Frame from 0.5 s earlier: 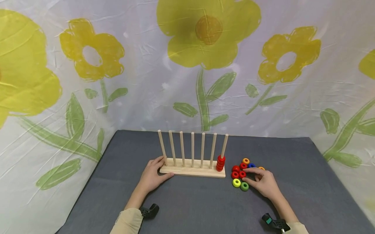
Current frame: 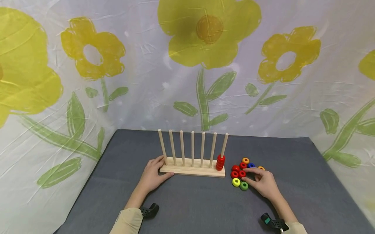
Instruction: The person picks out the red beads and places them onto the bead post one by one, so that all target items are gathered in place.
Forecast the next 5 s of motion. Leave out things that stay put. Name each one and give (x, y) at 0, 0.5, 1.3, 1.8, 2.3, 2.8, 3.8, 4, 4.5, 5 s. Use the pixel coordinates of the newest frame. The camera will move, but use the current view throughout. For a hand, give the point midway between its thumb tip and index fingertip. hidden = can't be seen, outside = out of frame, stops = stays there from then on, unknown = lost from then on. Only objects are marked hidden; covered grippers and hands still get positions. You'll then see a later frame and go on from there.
red bead: (242, 174) (243, 172) (244, 169) (244, 168) (244, 165) (244, 162) (246, 161) stops
right hand: (237, 174) (238, 172) (239, 168) (239, 168) (239, 165) (239, 163) (240, 161) stops

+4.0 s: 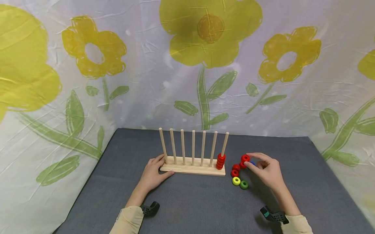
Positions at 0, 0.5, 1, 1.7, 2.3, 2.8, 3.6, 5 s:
red bead: (246, 158) (245, 157) (246, 156) (246, 157) (245, 155) (244, 153) (242, 151) (240, 143)
right hand: (240, 158) (240, 157) (240, 156) (241, 156) (239, 155) (239, 154) (237, 151) (235, 144)

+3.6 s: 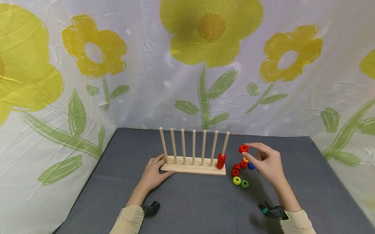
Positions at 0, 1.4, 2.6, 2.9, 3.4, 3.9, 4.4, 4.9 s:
red bead: (243, 149) (241, 142) (239, 137) (239, 136) (239, 135) (237, 133) stops
right hand: (238, 149) (236, 142) (235, 138) (234, 137) (234, 136) (233, 135) stops

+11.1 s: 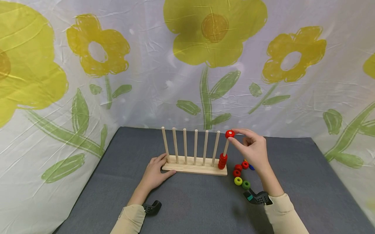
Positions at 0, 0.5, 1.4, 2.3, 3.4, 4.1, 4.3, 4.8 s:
red bead: (230, 134) (230, 135) (224, 153) stops
right hand: (225, 135) (225, 135) (226, 137) (230, 145) (237, 155) (242, 159) (242, 160) (241, 163)

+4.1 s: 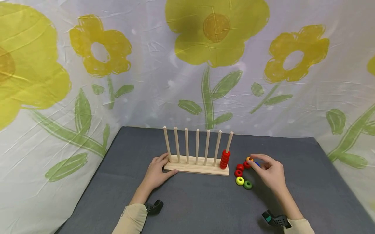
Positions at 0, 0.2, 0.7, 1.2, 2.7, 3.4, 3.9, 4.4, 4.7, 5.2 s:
right hand: (243, 159) (244, 160) (243, 163) (241, 164) (239, 167) (239, 167) (240, 165) (242, 162) (243, 161) (243, 159)

